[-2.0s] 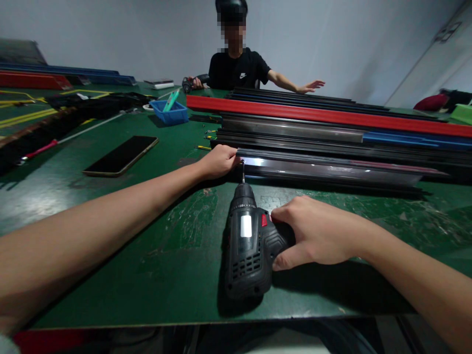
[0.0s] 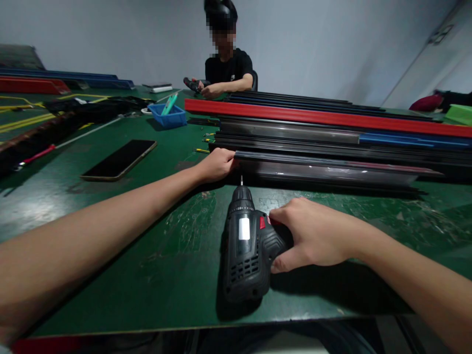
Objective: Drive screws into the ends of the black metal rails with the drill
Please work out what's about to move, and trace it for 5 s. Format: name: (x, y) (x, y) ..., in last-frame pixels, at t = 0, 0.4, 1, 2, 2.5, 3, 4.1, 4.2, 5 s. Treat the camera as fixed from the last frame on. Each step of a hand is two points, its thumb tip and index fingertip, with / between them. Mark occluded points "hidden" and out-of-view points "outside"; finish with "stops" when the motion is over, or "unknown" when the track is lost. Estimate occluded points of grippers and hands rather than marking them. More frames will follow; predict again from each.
glossy black metal rail: (324, 171) (326, 170) (324, 168) (294, 101) (276, 117) (275, 116) (289, 114) stops
glossy black metal rail: (288, 133) (288, 133) (288, 133) (288, 133) (288, 133) (288, 133) (299, 130) (304, 142) (317, 164)
left hand: (243, 161)/(232, 171) (244, 162)/(231, 170) (239, 161)/(236, 168) (226, 93)/(218, 98) (220, 124)/(216, 122) (215, 121)/(213, 119) (229, 123)/(222, 124) (239, 138)/(231, 138) (240, 161)/(237, 167)
right hand: (270, 275)/(284, 242) (266, 282)/(267, 227) (348, 172)/(343, 164) (335, 105)/(327, 99) unknown

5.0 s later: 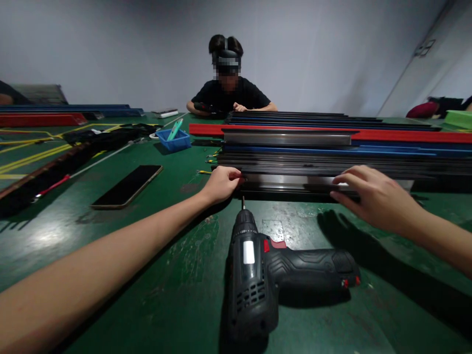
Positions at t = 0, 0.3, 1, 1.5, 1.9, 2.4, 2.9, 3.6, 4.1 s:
black cordless drill: (262, 268) (258, 270) (267, 262) (265, 263) (265, 262) (254, 264) stops
right hand: (334, 196)/(332, 189) (282, 299)/(277, 252) (293, 269)/(284, 236) (294, 269)/(284, 233) (293, 268)/(284, 234) (276, 278)/(277, 247) (268, 285)/(281, 252) (272, 286)/(283, 257) (273, 285)/(284, 256)

